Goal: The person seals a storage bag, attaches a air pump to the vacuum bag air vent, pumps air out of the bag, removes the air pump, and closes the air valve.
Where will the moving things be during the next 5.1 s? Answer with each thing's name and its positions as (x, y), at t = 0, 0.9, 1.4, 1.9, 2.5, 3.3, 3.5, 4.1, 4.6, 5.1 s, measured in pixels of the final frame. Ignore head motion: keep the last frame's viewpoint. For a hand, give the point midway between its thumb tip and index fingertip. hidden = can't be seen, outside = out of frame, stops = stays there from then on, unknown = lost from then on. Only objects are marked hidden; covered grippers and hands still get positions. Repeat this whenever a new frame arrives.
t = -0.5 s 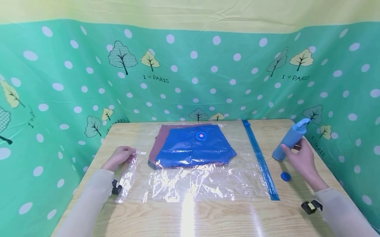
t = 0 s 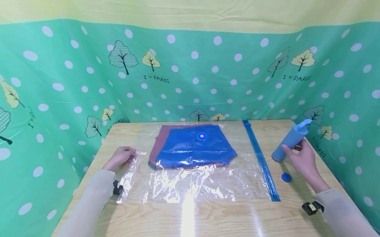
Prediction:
blue hand air pump: (290, 142) (285, 135) (280, 132) (272, 130) (256, 126) (245, 125) (242, 125) (235, 123) (227, 122) (221, 121)
left hand: (131, 153) (132, 153) (131, 154) (131, 153) (131, 154) (131, 154) (131, 154) (131, 153) (130, 151) (131, 139)
right hand: (290, 142) (285, 135) (279, 133) (270, 131) (255, 128) (243, 125) (240, 125) (233, 123) (224, 120) (218, 121)

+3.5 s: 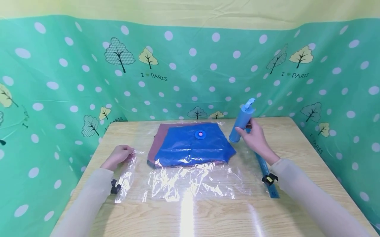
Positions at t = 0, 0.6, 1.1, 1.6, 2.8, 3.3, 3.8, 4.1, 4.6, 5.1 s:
blue hand air pump: (241, 122) (234, 121) (226, 120) (219, 119) (205, 117) (203, 116) stops
left hand: (129, 153) (129, 152) (128, 151) (129, 138) (192, 125) (198, 122) (198, 120) (200, 120) stops
right hand: (239, 123) (232, 121) (223, 118) (216, 119) (202, 115) (199, 117) (198, 115) (201, 110) stops

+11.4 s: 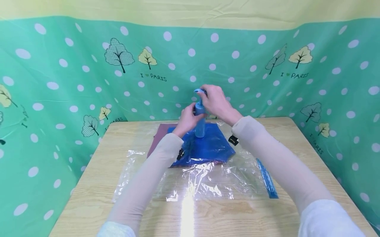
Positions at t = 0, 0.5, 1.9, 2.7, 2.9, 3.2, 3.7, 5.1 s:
right hand: (196, 92) (196, 53) (198, 59) (197, 101) (196, 88) (197, 55) (196, 98) (196, 102)

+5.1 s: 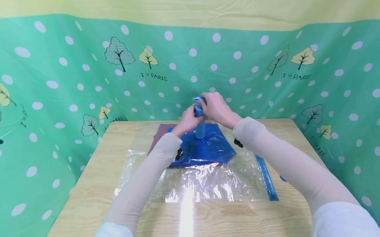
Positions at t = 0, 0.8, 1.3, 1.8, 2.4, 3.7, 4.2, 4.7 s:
right hand: (197, 102) (197, 57) (197, 99) (195, 82) (196, 71) (196, 81) (197, 100) (201, 57)

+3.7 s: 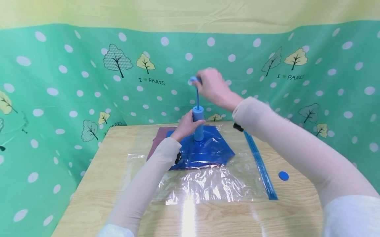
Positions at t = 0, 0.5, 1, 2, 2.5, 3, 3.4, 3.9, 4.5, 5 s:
right hand: (192, 84) (194, 103) (196, 61) (192, 85) (192, 68) (193, 106) (192, 75) (193, 82) (194, 92) (196, 62)

